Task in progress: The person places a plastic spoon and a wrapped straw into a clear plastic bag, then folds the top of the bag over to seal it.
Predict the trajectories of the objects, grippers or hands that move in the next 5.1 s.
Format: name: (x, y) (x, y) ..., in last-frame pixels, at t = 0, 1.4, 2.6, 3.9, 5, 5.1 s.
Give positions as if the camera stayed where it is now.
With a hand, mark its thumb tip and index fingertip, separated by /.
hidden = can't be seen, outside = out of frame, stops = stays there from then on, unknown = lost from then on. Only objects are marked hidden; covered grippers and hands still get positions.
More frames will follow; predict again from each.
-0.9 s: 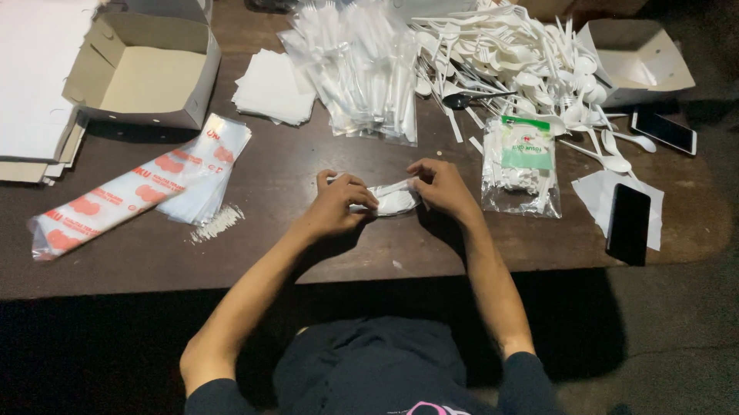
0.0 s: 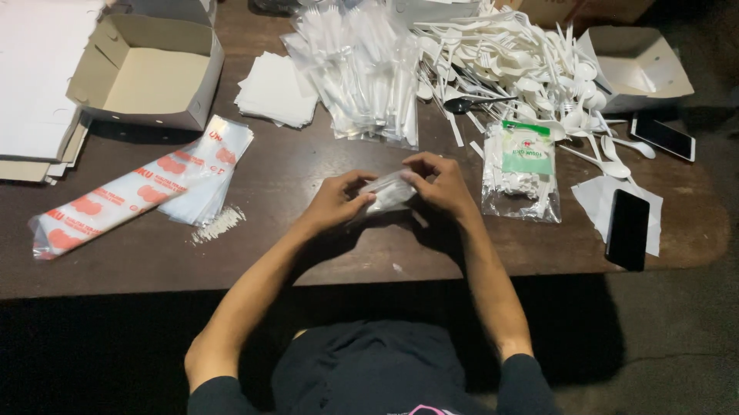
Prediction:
clear plastic bag with cutlery set: (387, 194) (359, 182) (327, 186) (328, 127) (352, 44) (351, 43)
left hand: (375, 197)/(377, 176) (360, 174)/(352, 167) (304, 147)/(326, 156) (306, 110)/(301, 106) (345, 145)/(334, 123) (345, 146)/(334, 122)
right hand: (403, 174)/(403, 161) (362, 151)/(376, 121) (328, 193)/(338, 197) (355, 158)/(344, 133) (347, 52)/(352, 43) (346, 45)/(354, 32)

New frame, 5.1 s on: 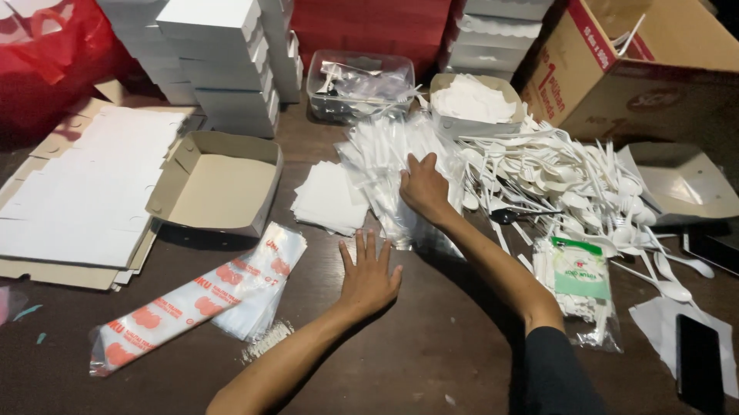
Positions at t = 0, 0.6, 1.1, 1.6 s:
left hand: (400, 270)/(387, 243) (459, 285)/(456, 281) (549, 314)/(543, 289) (546, 316)/(541, 289)
right hand: (403, 172)/(410, 158) (536, 225)/(544, 217) (622, 255)/(621, 245) (639, 250)/(639, 249)

